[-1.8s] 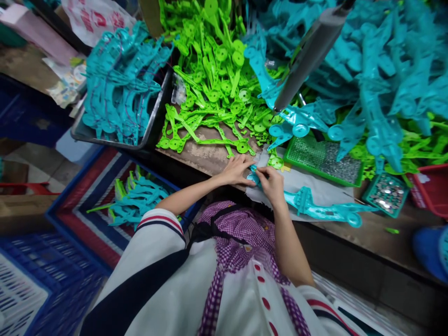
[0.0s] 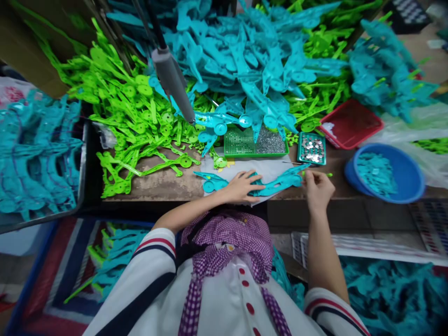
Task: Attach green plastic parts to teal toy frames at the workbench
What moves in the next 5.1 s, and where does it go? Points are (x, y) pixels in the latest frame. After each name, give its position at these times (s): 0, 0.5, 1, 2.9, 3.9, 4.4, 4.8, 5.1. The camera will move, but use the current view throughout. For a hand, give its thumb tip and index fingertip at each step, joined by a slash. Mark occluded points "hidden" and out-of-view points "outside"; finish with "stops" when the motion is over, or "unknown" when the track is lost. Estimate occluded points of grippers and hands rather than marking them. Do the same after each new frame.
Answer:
teal plastic toy frame: (218, 119) (218, 119) (218, 119) hidden (217, 126) (229, 154) (257, 184) (260, 199)
left hand: (258, 201)/(264, 190) (257, 201)/(264, 190) (257, 201)/(264, 190) (166, 288)/(189, 259) (173, 163)/(176, 159) (191, 153)/(193, 149) unknown
right hand: (306, 171)/(305, 175) (303, 168)/(302, 173) (293, 169)/(296, 173) (369, 120)/(372, 119) (209, 134)/(210, 119) (240, 167)/(238, 150) (282, 207)/(279, 193) (295, 216)/(285, 206)

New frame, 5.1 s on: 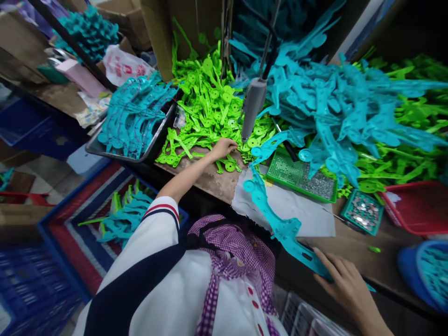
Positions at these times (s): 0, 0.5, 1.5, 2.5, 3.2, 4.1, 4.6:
teal plastic toy frame: (286, 230) (283, 219) (280, 216) (283, 215) (277, 214) (279, 210) (279, 210)
small green plastic peg: hidden hidden hidden hidden (229, 187) (345, 232) (338, 228)
left hand: (236, 148)/(239, 148) (230, 144)/(227, 143) (232, 171)/(235, 174) (245, 194)/(247, 177) (233, 178)/(239, 176) (271, 218)/(283, 214) (271, 218)/(283, 214)
right hand: (319, 267)/(315, 250) (292, 221)/(293, 205) (253, 185)/(254, 183) (244, 184)/(242, 183) (235, 196)/(236, 189) (338, 231)/(340, 230) (334, 227)/(334, 225)

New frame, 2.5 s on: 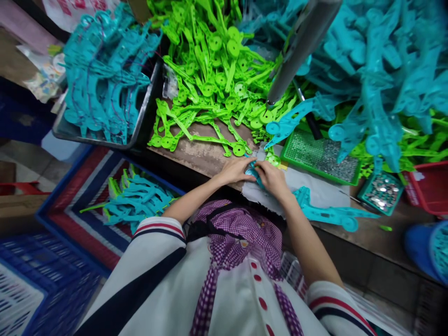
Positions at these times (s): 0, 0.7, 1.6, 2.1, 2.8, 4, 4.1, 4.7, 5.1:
teal plastic toy frame: (301, 203) (302, 207) (293, 195) (291, 194) (293, 193) hidden hidden hidden hidden
small green plastic peg: hidden (241, 175) (364, 216) (355, 211) hidden hidden hidden hidden hidden
left hand: (256, 180)/(258, 160) (246, 164)/(252, 162) (284, 203)/(297, 199) (283, 203)/(296, 198) (283, 203)/(295, 198) (260, 205)/(270, 204) (252, 198)/(260, 197) (236, 155)/(241, 151) (256, 148)/(258, 140)
right hand: (256, 169)/(252, 168) (250, 187)/(250, 178) (358, 215)/(356, 213) (351, 210)/(349, 207) (349, 212)/(345, 206) outside outside (443, 56)/outside (411, 190)/outside

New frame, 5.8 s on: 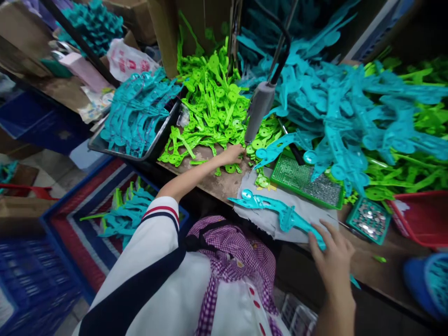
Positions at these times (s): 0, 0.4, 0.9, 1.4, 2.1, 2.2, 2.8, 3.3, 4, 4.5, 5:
teal plastic toy frame: (286, 217) (285, 216) (284, 214) (286, 213) (288, 216) (288, 216) (287, 217) (279, 207) (284, 207) (289, 210) (290, 212)
small green plastic peg: hidden hidden hidden (227, 183) hidden hidden hidden (221, 188) (283, 217) (342, 245) (339, 253)
left hand: (239, 160)/(245, 158) (239, 153)/(238, 151) (237, 175)/(234, 170) (239, 189)/(238, 187) (239, 204)/(238, 201) (239, 205)/(238, 201) (239, 206)/(236, 203) (231, 196)/(230, 187) (248, 203)/(259, 192) (295, 230)/(306, 220) (298, 222)/(307, 219)
right hand: (308, 233)/(308, 224) (248, 195)/(244, 193) (235, 166)/(235, 167) (256, 193)/(257, 198) (250, 199)/(252, 202) (250, 200)/(251, 202) (245, 204)/(250, 211) (238, 191)/(243, 195) (251, 198)/(248, 193) (340, 246)/(343, 244) (338, 254)/(336, 250)

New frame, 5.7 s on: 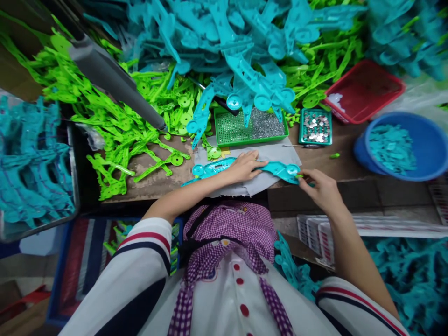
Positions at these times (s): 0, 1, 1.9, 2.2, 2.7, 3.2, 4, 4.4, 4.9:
teal plastic toy frame: (249, 166) (246, 166) outside hidden hidden hidden hidden hidden hidden
teal plastic toy frame: hidden hidden hidden hidden outside (285, 51) (237, 194) (231, 179) (232, 177)
small green plastic peg: hidden hidden (215, 194) (210, 193) (201, 192) (192, 191) (176, 192) (172, 181) (177, 180)
left hand: (261, 171)/(268, 163) (260, 174)/(267, 168) (216, 194)/(225, 189) (207, 194)/(215, 189) (186, 199)/(197, 198) (201, 190)/(207, 182) (182, 188)/(186, 192) (179, 178)/(176, 180) (184, 177)/(181, 180)
right hand: (299, 179)/(296, 175) (300, 185)/(297, 185) outside (288, 58)/(297, 44) (300, 2)/outside unknown

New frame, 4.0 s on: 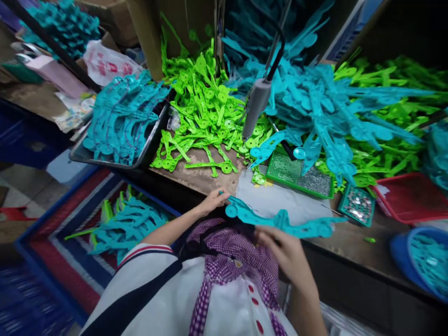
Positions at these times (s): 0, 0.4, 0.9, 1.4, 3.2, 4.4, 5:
teal plastic toy frame: (281, 222) (275, 207) (275, 206) (272, 208) (278, 207) (272, 209) (291, 221)
small green plastic peg: (221, 192) (217, 181) (220, 183) (222, 182) (233, 196) (322, 210) (415, 252)
left hand: (232, 192)/(226, 197) (225, 182)/(220, 183) (228, 183)/(223, 185) (229, 183)/(225, 184) (230, 180)/(240, 181) (263, 218)/(275, 212) (276, 222)/(290, 228)
right hand: (259, 227)/(253, 220) (253, 168)/(254, 167) (253, 171)/(251, 168) (237, 188)/(238, 188) (234, 206)/(230, 197) (319, 209)/(317, 210) (355, 241)/(349, 238)

